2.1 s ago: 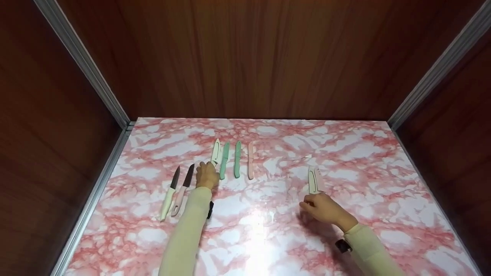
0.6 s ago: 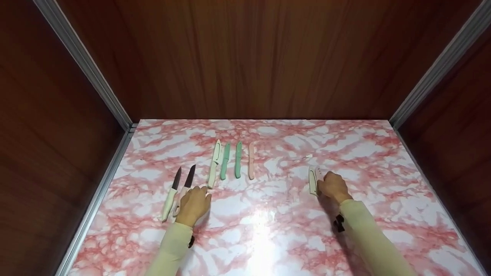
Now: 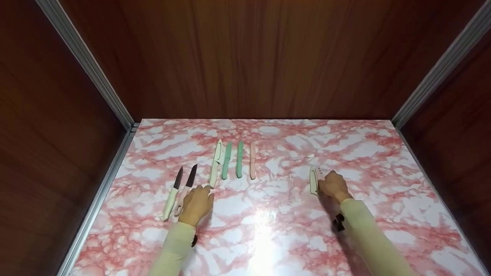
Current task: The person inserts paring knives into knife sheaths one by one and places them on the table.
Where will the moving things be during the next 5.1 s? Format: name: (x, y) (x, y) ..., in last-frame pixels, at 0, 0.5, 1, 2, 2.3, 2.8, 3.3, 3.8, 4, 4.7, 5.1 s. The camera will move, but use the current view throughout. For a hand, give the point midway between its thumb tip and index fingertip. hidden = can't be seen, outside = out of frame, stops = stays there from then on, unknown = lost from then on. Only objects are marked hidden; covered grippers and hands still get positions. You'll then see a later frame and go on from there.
pink-handled paring knife: (186, 189) (186, 189) (188, 188) (187, 188) (188, 187) (196, 182) (226, 184) (243, 190) (248, 192) (254, 195) (254, 195)
pink knife sheath: (322, 177) (325, 178) (322, 183) (314, 190) (312, 191) (307, 191) (303, 191) (305, 190) (305, 190) stops
left hand: (216, 189) (210, 191) (196, 188) (188, 192) (187, 190) (193, 184) (223, 186) (240, 192) (244, 193) (250, 195) (250, 195)
right hand: (326, 180) (329, 177) (327, 177) (318, 180) (315, 180) (312, 184) (307, 185) (310, 186) (308, 185) (302, 190) (302, 189)

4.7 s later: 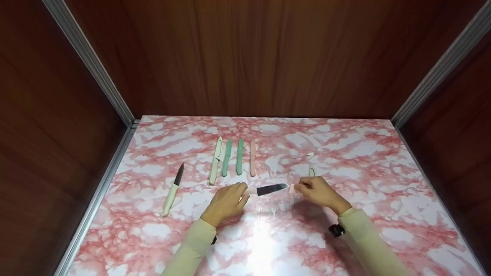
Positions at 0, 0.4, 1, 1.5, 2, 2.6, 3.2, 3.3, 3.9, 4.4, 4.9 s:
pink-handled paring knife: (254, 192) (253, 191) (253, 192) (252, 192) (254, 194) (256, 195) (260, 195) (261, 195) (263, 194) stops
left hand: (250, 192) (250, 191) (248, 192) (248, 192) (249, 193) (253, 193) (257, 193) (257, 194) (261, 193) stops
right hand: (302, 187) (302, 187) (300, 187) (297, 186) (298, 186) (295, 188) (294, 190) stops

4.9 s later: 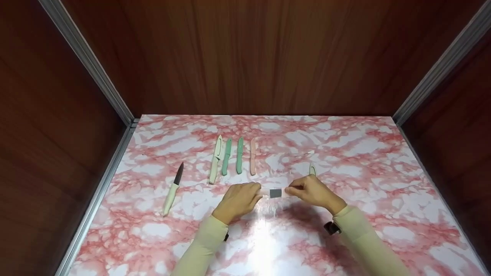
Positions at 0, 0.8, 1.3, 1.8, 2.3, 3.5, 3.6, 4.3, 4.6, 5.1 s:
pink-handled paring knife: (266, 193) (269, 192) (270, 192) (271, 192) (272, 192) (244, 178) (236, 173) (202, 163) stops
pink knife sheath: (294, 192) (293, 191) (291, 191) (291, 191) (290, 191) (262, 172) (254, 166) (209, 150) (205, 152) (203, 152)
left hand: (263, 192) (265, 192) (266, 191) (268, 191) (269, 192) (241, 181) (233, 176) (205, 166) stops
right hand: (290, 190) (290, 190) (288, 190) (288, 190) (286, 190) (298, 188) (300, 190) (303, 198) (305, 199) (307, 199)

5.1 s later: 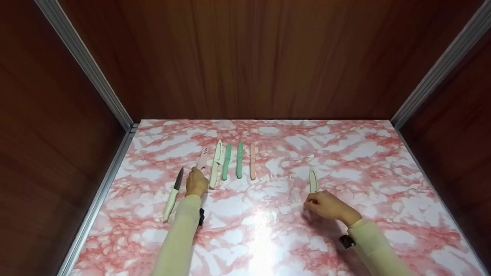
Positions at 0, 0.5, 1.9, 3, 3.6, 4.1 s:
cream knife sheath: (314, 182) (314, 182) (313, 180) (318, 191) (316, 194) (319, 197)
left hand: (205, 173) (206, 172) (206, 171) (186, 179) (177, 191) (178, 195)
right hand: (308, 204) (320, 196) (315, 186) (325, 191) (322, 194) (319, 196)

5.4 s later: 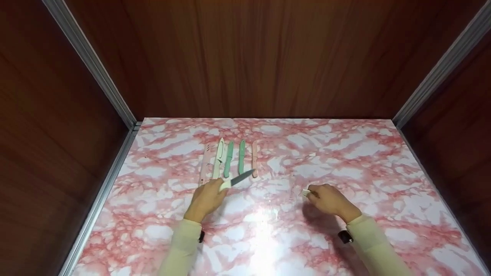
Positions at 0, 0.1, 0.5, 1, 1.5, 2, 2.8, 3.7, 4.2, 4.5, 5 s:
cream-handled paring knife: (226, 184) (232, 185) (248, 191) (258, 197) (259, 196) (259, 196) (262, 197) (269, 198) stops
cream knife sheath: (311, 192) (309, 193) (307, 192) (306, 193) (305, 193) (304, 193) (302, 195) (298, 198) stops
left hand: (230, 186) (235, 187) (250, 192) (259, 198) (261, 197) (261, 198) (264, 198) (270, 199) stops
right hand: (314, 193) (314, 194) (315, 191) (310, 192) (309, 192) (308, 192) (305, 194) (302, 196) (300, 198) stops

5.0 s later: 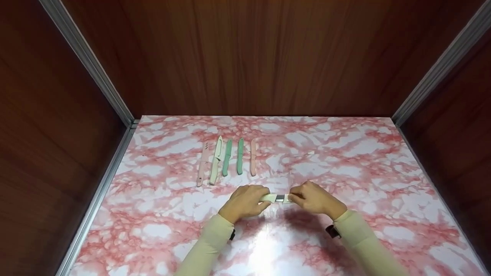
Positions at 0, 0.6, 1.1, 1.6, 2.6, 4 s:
cream-handled paring knife: (271, 198) (272, 198) (272, 198) (273, 199) (274, 198) (205, 162)
cream knife sheath: (295, 199) (295, 198) (293, 199) (292, 199) (290, 198) (216, 148)
left hand: (272, 199) (273, 200) (274, 200) (274, 200) (275, 199) (210, 163)

